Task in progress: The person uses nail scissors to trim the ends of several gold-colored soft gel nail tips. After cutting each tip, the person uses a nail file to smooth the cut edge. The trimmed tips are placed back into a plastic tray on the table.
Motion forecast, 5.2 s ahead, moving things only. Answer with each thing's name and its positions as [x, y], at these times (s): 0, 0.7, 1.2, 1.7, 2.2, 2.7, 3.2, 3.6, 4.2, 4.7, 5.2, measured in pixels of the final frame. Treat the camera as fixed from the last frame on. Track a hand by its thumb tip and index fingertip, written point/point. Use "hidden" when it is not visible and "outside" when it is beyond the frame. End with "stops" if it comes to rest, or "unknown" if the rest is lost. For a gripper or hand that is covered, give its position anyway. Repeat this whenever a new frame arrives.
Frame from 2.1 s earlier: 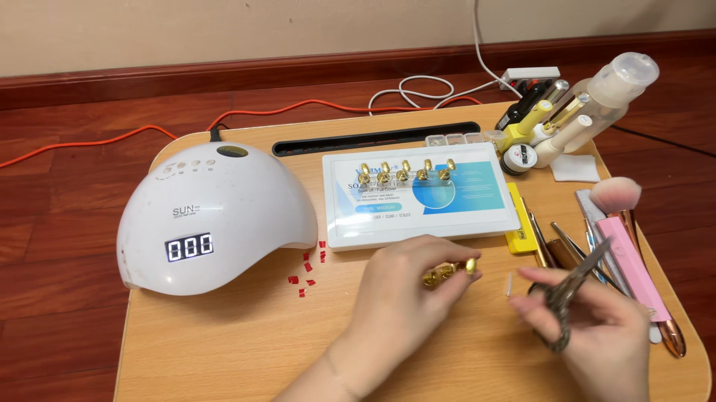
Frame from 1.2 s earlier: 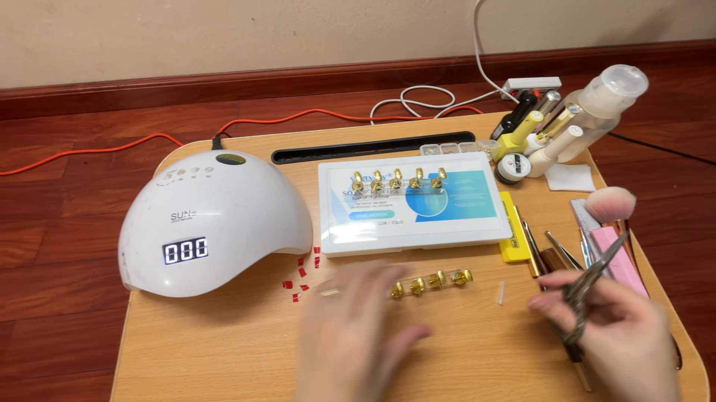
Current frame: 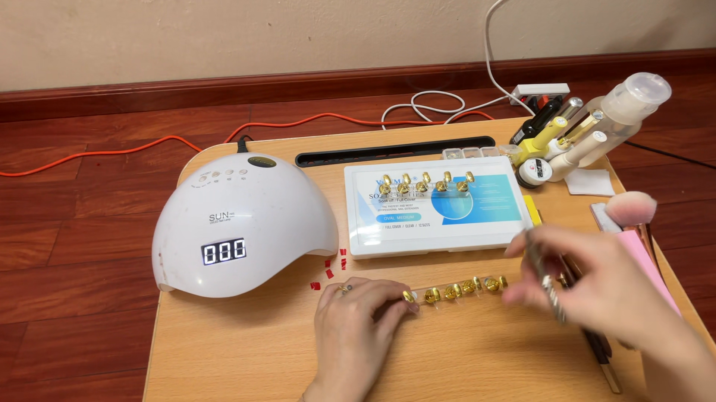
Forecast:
ornate metal nail scissors: [543, 274] [499, 359] [496, 349] [492, 342] [491, 339] [488, 344] [486, 342] [503, 370] [592, 248] [517, 185] [545, 190]
clear strip of gold nail tip stands: [424, 186] [424, 186] [424, 186] [424, 186] [424, 186] [424, 186] [424, 186] [424, 186] [424, 186] [424, 186] [450, 198]
gold nail tip on a holder: [409, 297] [433, 308] [431, 304] [428, 300] [429, 299] [431, 298] [429, 297] [422, 301] [414, 298] [409, 297] [402, 297]
gold nail tip on a holder: [385, 185] [385, 185] [385, 185] [385, 185] [385, 185] [385, 185] [385, 185] [385, 185] [385, 185] [385, 185] [403, 192]
gold nail tip on a holder: [404, 184] [404, 184] [404, 184] [404, 184] [404, 184] [404, 184] [404, 184] [404, 184] [404, 184] [404, 184] [423, 193]
left hand: [414, 303]/[406, 298] [434, 306]/[442, 300] [430, 303]/[437, 300] [426, 301]/[432, 301] [425, 301]/[431, 300] [426, 302]/[432, 297] [424, 299]/[431, 296] [420, 302]/[426, 293] [413, 305]/[414, 296] [411, 306]/[408, 294] [397, 300]/[403, 286]
right hand: [503, 301]/[511, 262] outside/[473, 380] outside/[471, 367] [489, 396]/[478, 364] [485, 390]/[487, 361] outside/[475, 367] [478, 396]/[476, 363] outside/[478, 370] [551, 262]/[550, 222] [472, 209]/[503, 192] [492, 215]/[528, 196]

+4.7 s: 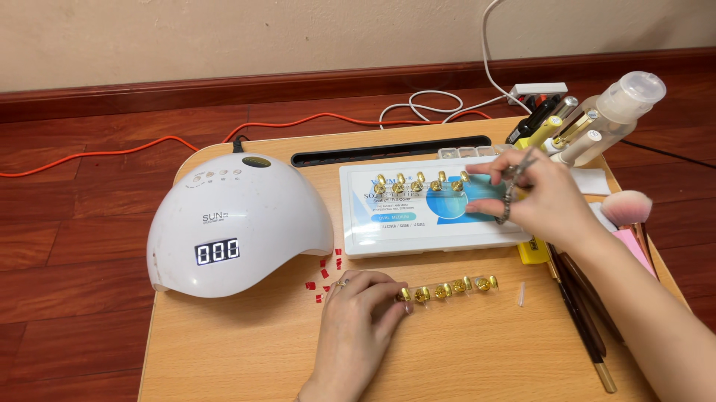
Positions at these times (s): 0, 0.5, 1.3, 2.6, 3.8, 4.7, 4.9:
ornate metal nail scissors: [514, 182] [542, 187] [544, 316] [531, 349] [500, 352] [497, 341] [495, 340]
clear strip of gold nail tip stands: [445, 290] [441, 290] [433, 203] stops
clear strip of gold nail tip stands: [420, 185] [445, 196] [448, 317] [446, 310] stops
gold nail tip on a holder: [487, 284] [486, 286] [476, 198] stops
gold nail tip on a holder: [405, 295] [398, 293] [392, 203] stops
gold nail tip on a holder: [379, 185] [399, 191] [402, 323] [399, 313] [443, 307] stops
gold nail tip on a holder: [398, 184] [419, 192] [424, 319] [417, 312] stops
left hand: [408, 304]/[404, 291] [393, 298]/[399, 283] [395, 217]/[388, 183] [397, 315]/[391, 310] [442, 306]/[450, 300] [440, 303]/[450, 297] [437, 301]/[447, 295]
right hand: [469, 206]/[499, 189] [489, 213]/[524, 193] [488, 321]/[524, 319] [515, 381]/[520, 337] outside/[475, 344] outside/[474, 361] outside/[471, 359]

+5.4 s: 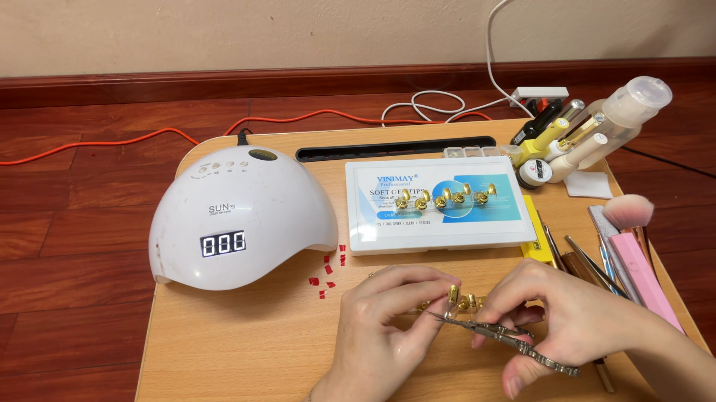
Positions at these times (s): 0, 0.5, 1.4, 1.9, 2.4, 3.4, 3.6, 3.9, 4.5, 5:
ornate metal nail scissors: [499, 334] [501, 333] [476, 350] [448, 342] stops
gold nail tip on a holder: [453, 295] [451, 294] [425, 287] [429, 293] [429, 295] [429, 296] [428, 297] [425, 296] stops
left hand: [442, 295]/[455, 289] [442, 293]/[452, 288] [423, 285]/[430, 279] [427, 293]/[439, 282] [425, 295]/[442, 286] [421, 296]/[439, 286] [420, 295]/[438, 284] [420, 293]/[437, 284] [419, 291]/[434, 280] [418, 289]/[433, 278]
right hand: [508, 394]/[476, 356] [503, 394]/[481, 353] [448, 389]/[452, 374] [419, 386]/[428, 375] [420, 388]/[427, 375] [421, 389]/[428, 374] [418, 386]/[425, 372] [418, 384]/[429, 377] [416, 380]/[434, 377] [416, 377]/[429, 376]

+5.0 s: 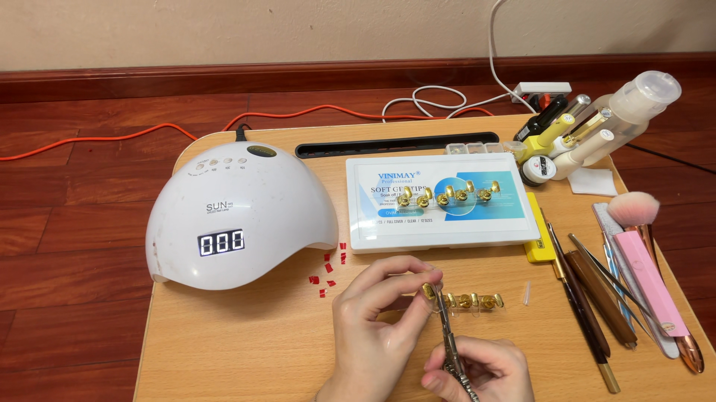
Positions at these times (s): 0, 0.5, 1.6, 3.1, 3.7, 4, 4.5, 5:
ornate metal nail scissors: [450, 344] [449, 344] [452, 353] [452, 350] [451, 350] [451, 349] [452, 351] [484, 354]
left hand: [424, 289]/[439, 278] [421, 291]/[438, 277] [419, 285]/[438, 267] [413, 287]/[435, 270] [413, 285]/[433, 271] [412, 285]/[431, 271] [413, 287]/[433, 271] [417, 285]/[428, 268]
right hand: [420, 376]/[432, 375] [415, 372]/[426, 372] [421, 396]/[438, 382] [417, 385]/[441, 384] [417, 385]/[444, 382] [417, 382]/[447, 380] [420, 383]/[439, 380] [457, 383]/[452, 350]

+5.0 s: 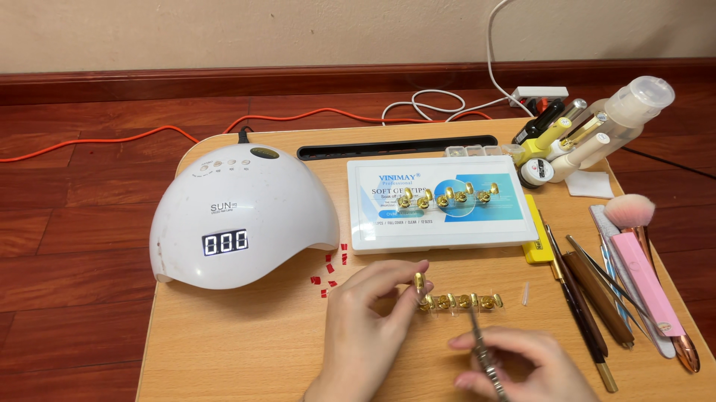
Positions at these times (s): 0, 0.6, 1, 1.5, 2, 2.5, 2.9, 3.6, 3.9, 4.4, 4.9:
ornate metal nail scissors: [483, 355] [560, 318] [554, 317] [508, 292] [551, 331] [499, 354] [496, 354] [498, 343] [498, 340] stops
gold nail tip on a holder: [420, 284] [408, 299] [414, 311] [410, 314] [406, 318] hidden hidden hidden hidden hidden hidden
gold nail tip on a holder: [426, 303] [426, 303] [434, 310] [433, 300] [441, 297] [440, 299] [437, 299] [444, 306] stops
left hand: [417, 285]/[428, 269] [409, 306]/[408, 297] [441, 331]/[429, 281] [424, 302]/[430, 297] [436, 300]/[452, 281] [436, 301]/[450, 286] [430, 299]/[447, 281] [439, 305]/[456, 289] stops
right hand: [457, 383]/[452, 351] [530, 339]/[528, 310] [515, 339]/[532, 323] [482, 303]/[489, 281] [531, 362]/[530, 319] [484, 400]/[486, 371] outside/[479, 356] [493, 400]/[479, 363] [494, 397]/[477, 359] [496, 399]/[476, 358] [501, 396]/[469, 360]

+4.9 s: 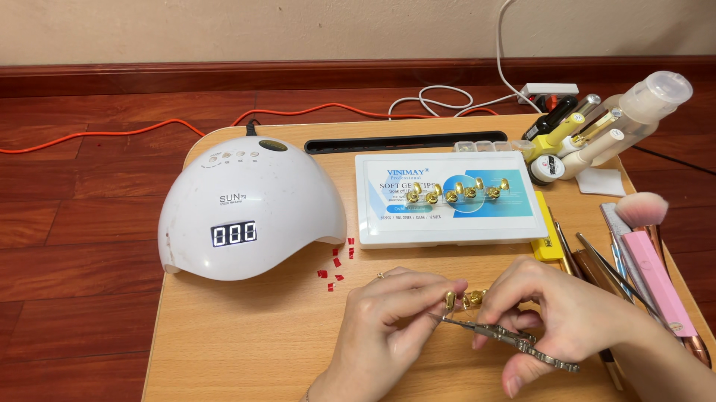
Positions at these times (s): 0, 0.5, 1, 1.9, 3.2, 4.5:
ornate metal nail scissors: [502, 335] [502, 334] [502, 333] [454, 344] [454, 349] [455, 358]
gold nail tip on a holder: [450, 299] [449, 299] [449, 300] [430, 290] stops
left hand: [447, 298]/[464, 287] [446, 299]/[463, 286] [443, 301]/[463, 288] [426, 290]/[440, 281] [420, 290]/[434, 282] [426, 290]/[439, 277]
right hand: [509, 392]/[475, 356] [508, 393]/[477, 354] [510, 392]/[481, 355] [432, 385]/[434, 378] [419, 387]/[437, 376] [427, 397]/[437, 379]

